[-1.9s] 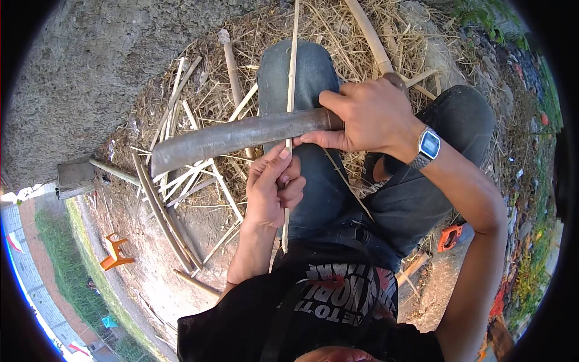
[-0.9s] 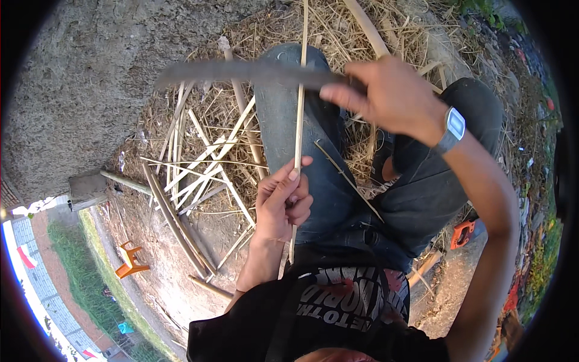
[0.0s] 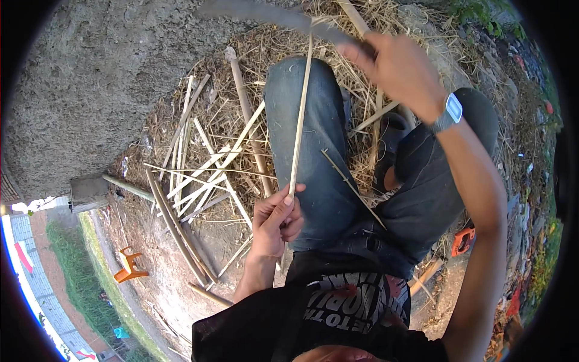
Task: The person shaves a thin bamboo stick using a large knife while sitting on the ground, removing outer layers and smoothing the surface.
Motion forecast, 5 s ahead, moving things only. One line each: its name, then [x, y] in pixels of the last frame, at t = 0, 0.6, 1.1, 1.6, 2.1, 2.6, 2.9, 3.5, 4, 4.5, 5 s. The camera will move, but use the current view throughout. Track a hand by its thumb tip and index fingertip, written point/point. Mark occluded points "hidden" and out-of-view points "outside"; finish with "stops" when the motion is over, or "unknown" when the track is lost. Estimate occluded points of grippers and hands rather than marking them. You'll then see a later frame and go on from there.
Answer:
large knife with wooden handle: [306, 24] [288, 131] [285, 120] [292, 67] [303, 121] [319, 101] [330, 87] [309, 111] [372, 11] [298, 113] [294, 113]
thin bamboo stick: [299, 145] [292, 142] [288, 140] [299, 129] [294, 136] [259, 177] [282, 141] [286, 135] stops
left hand: [287, 194]/[302, 182] [280, 177]/[300, 168] [281, 169]/[299, 159] [294, 177]/[308, 162] [287, 177]/[300, 165] [251, 169]/[268, 159] [286, 153]/[297, 151] [286, 147]/[299, 144] [286, 184]/[298, 181] [289, 156]/[301, 153] [293, 158]/[302, 154]
right hand: [343, 61]/[374, 63] [323, 136]/[354, 117] [318, 131]/[351, 114] [329, 97]/[362, 90] [313, 128]/[346, 120] [291, 136]/[316, 115] [342, 105]/[377, 107] [337, 120]/[360, 104] [382, 28]/[403, 44] [364, 103]/[354, 78] [337, 122]/[364, 94]

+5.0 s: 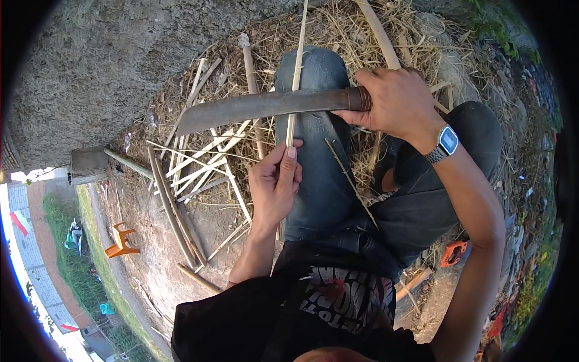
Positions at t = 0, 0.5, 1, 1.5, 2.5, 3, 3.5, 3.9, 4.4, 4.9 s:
large knife with wooden handle: [299, 101] outside [292, 88] [294, 83] [303, 60] [318, 34] [307, 54] [319, 32] [379, 18] [288, 126]
thin bamboo stick: [291, 122] [301, 143] [289, 121] [287, 120] [291, 132] [297, 136] [293, 132] [289, 140] [281, 134] [286, 130]
left hand: [292, 146]/[303, 142] [295, 186]/[301, 177] [286, 151]/[298, 144] [281, 150]/[298, 146] [281, 166]/[301, 163] [283, 173]/[301, 179] [279, 159]/[288, 163] [278, 173]/[281, 180] [271, 165]/[274, 176] [280, 138]/[275, 160]
right hand: [340, 114]/[370, 90] [393, 15]/[420, 43] [329, 100]/[365, 82] [327, 97]/[364, 82] [337, 70]/[372, 63] [351, 54]/[387, 54] [344, 75]/[383, 74] [353, 60]/[389, 61] [388, 37]/[413, 64] [331, 133]/[366, 113]

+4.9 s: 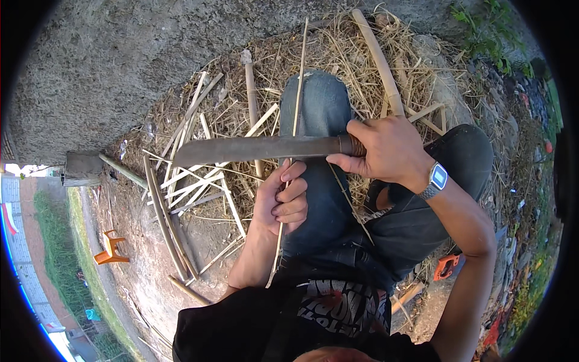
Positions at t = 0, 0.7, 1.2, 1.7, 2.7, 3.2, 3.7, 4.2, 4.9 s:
large knife with wooden handle: [294, 146] [387, 38] [300, 136] [298, 136] [301, 152] [328, 53] [315, 83] [369, 34] [332, 41]
thin bamboo stick: [292, 149] [287, 159] [305, 141] [304, 148] [309, 141] [310, 149] [301, 150] [295, 143] [302, 155]
left hand: [286, 157]/[281, 178] [280, 187]/[282, 209] [296, 161]/[311, 176] [297, 170]/[312, 183] [304, 168]/[319, 177] [303, 181]/[317, 189] [291, 174]/[311, 183] [282, 185]/[300, 182] [294, 189]/[308, 179]
right hand: [335, 155]/[366, 136] [397, 56]/[416, 80] [338, 140]/[367, 121] [339, 141]/[368, 120] [336, 153]/[364, 134] [360, 88]/[387, 84] [358, 103]/[386, 102] [394, 63]/[413, 87] [364, 73]/[392, 76]

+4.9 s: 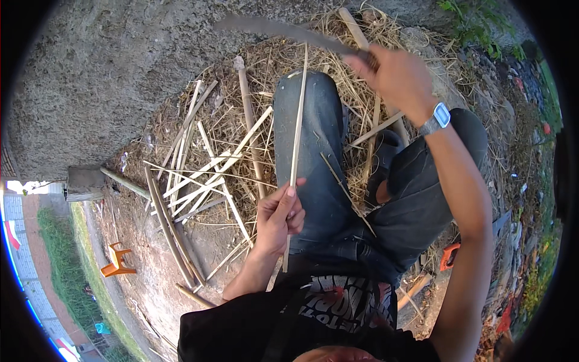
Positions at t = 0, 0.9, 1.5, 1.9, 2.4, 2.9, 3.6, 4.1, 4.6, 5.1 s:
large knife with wooden handle: [318, 41] [321, 45] [375, 33] [294, 141] [343, 44] [294, 150] [408, 10] outside outside outside
thin bamboo stick: [296, 152] [297, 157] [293, 164] [292, 146] [294, 149] [296, 138] [293, 144] [374, 45] [359, 5] outside
left hand: [290, 186]/[304, 175] [290, 183]/[304, 175] [283, 199]/[300, 197] [286, 170]/[305, 169] [290, 188]/[300, 179] [294, 166]/[302, 156] [292, 187]/[299, 175] [371, 99]/[386, 99] outside/[380, 3] unknown
right hand: [350, 69]/[380, 70] [347, 80]/[375, 79] [385, 48]/[408, 70] [328, 146]/[357, 127] [373, 68]/[402, 88] [330, 160]/[360, 138] [416, 31]/[419, 62] outside [386, 45]/[399, 46] [374, 71]/[391, 61]

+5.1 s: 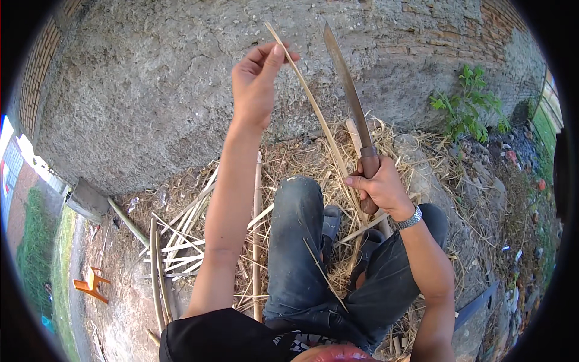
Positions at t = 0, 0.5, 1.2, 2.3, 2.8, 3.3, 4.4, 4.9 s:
large knife with wooden handle: [357, 113] [361, 120] [367, 126] [287, 201] [284, 206] [287, 200] [284, 218] [358, 132]
thin bamboo stick: [323, 123] [329, 127] [341, 141] [283, 221] [285, 231] [290, 233] [295, 231] [292, 225]
left hand: [281, 46]/[289, 45] [320, 96]/[319, 90] [339, 136]/[338, 136] [285, 216]/[292, 211] [288, 218]/[297, 215] [291, 225]/[299, 219] [295, 227]/[302, 221] [290, 235]/[297, 227]
right hand: [346, 179]/[360, 170] [345, 177]/[359, 170] [348, 173]/[360, 167] [328, 217]/[333, 207] [324, 222]/[329, 209] [331, 208]/[334, 204] [333, 218]/[333, 213] [370, 163]/[381, 164]

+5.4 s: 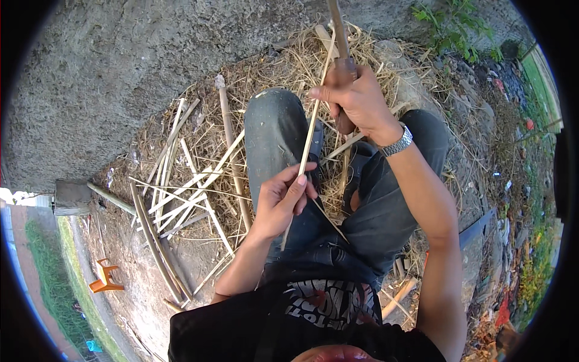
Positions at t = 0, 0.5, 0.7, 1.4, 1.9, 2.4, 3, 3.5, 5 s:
large knife with wooden handle: [342, 41] [272, 109] [263, 136] [275, 96] [324, 61] [298, 85] [304, 110] [303, 62] [260, 127]
thin bamboo stick: [309, 138] [263, 135] [259, 133] [272, 140] [216, 141] [234, 121] [216, 135] [231, 125] [265, 129]
left hand: [302, 175]/[310, 162] [260, 158]/[270, 146] [259, 159]/[269, 147] [274, 181]/[278, 165] [252, 151]/[259, 138] [268, 135]/[271, 126] [119, 108]/[126, 98] [128, 132]/[132, 127] [265, 170]/[275, 171]
right hand: [311, 89]/[330, 90] [316, 128]/[322, 116] [317, 143]/[320, 129] [329, 106]/[333, 100] [304, 118]/[322, 111] [312, 158]/[325, 147] [322, 164]/[332, 155] [346, 124]/[352, 119] [322, 137]/[320, 133]

